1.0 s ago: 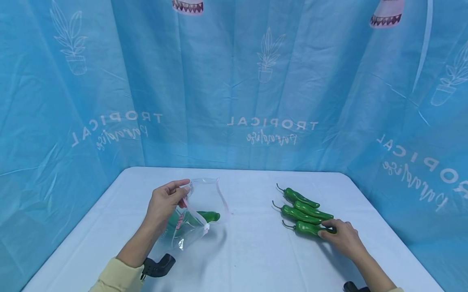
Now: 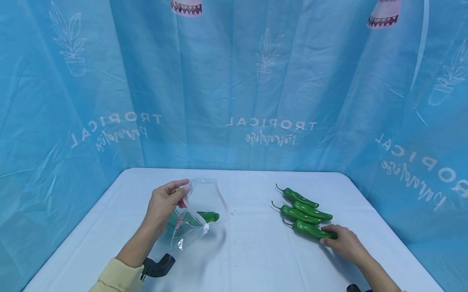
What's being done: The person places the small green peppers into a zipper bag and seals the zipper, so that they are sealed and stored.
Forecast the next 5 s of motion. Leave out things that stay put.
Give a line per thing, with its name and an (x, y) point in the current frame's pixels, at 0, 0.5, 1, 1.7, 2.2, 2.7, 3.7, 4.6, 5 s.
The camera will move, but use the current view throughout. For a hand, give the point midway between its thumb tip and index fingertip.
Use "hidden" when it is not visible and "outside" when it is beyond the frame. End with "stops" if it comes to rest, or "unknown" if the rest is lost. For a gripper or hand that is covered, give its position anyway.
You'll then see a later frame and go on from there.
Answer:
small green pepper: (311, 230) (309, 228) (304, 225) (293, 216) (285, 213) (277, 212) (262, 208) (246, 207) (239, 206)
right hand: (314, 233) (312, 231) (309, 227) (298, 218) (289, 214) (281, 213) (267, 209) (251, 208) (243, 206)

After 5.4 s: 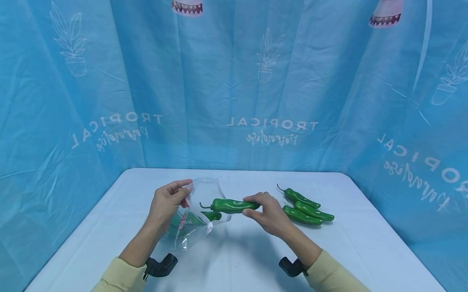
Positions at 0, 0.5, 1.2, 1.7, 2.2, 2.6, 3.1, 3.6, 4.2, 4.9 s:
small green pepper: (233, 206) (228, 206) (219, 205) (216, 209) (212, 208) (209, 208) (203, 211) stops
right hand: (237, 206) (232, 205) (223, 204) (220, 204) (214, 203) (210, 203) (206, 203) (214, 203) (238, 205) (260, 207)

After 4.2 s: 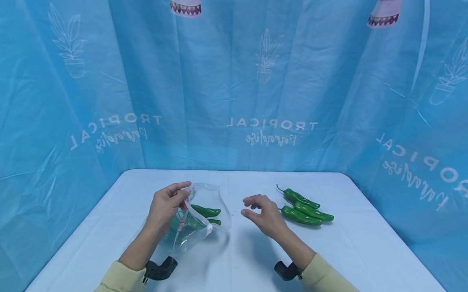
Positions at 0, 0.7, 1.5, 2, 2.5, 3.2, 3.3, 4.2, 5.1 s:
small green pepper: (298, 216) (298, 216) (298, 216) (296, 215) (296, 216) (297, 215) (297, 215) (296, 215) (284, 216)
right hand: (237, 206) (259, 208) (290, 210) (297, 213) (299, 214) (300, 218) (301, 218) (300, 217) (288, 216)

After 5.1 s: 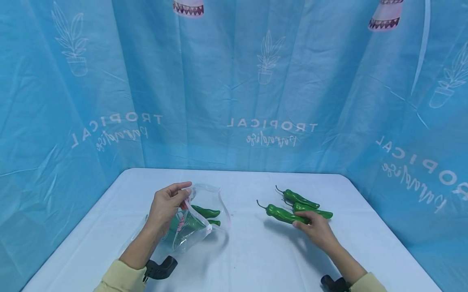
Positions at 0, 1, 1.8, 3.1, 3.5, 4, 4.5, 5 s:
small green pepper: (284, 216) (270, 215) (257, 214) (238, 215) (233, 214) (229, 215) (223, 215) (217, 215)
right hand: (288, 216) (274, 216) (262, 217) (241, 217) (237, 215) (233, 214) (227, 214) (220, 214)

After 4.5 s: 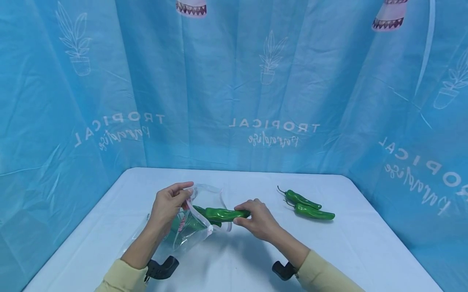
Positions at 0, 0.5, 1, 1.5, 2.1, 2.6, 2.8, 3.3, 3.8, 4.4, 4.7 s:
small green pepper: (224, 215) (218, 215) (213, 216) (209, 217) (204, 219) (199, 222) (193, 225) stops
right hand: (228, 214) (222, 214) (216, 214) (211, 214) (206, 212) (207, 211) (212, 209) (232, 206) (254, 206) (276, 205) (286, 204)

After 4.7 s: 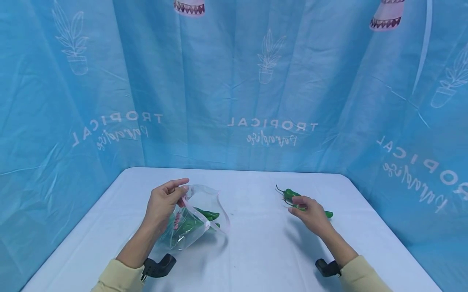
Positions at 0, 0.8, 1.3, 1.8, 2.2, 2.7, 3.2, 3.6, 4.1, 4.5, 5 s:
small green pepper: (327, 214) (327, 214) (327, 214) (309, 211) (311, 212) (311, 213) (309, 213) (303, 208) (290, 210) (278, 209) (267, 212)
right hand: (285, 203) (305, 204) (312, 205) (314, 209) (314, 212) (314, 214) (312, 213) (303, 208) (293, 206) (284, 208) (272, 210)

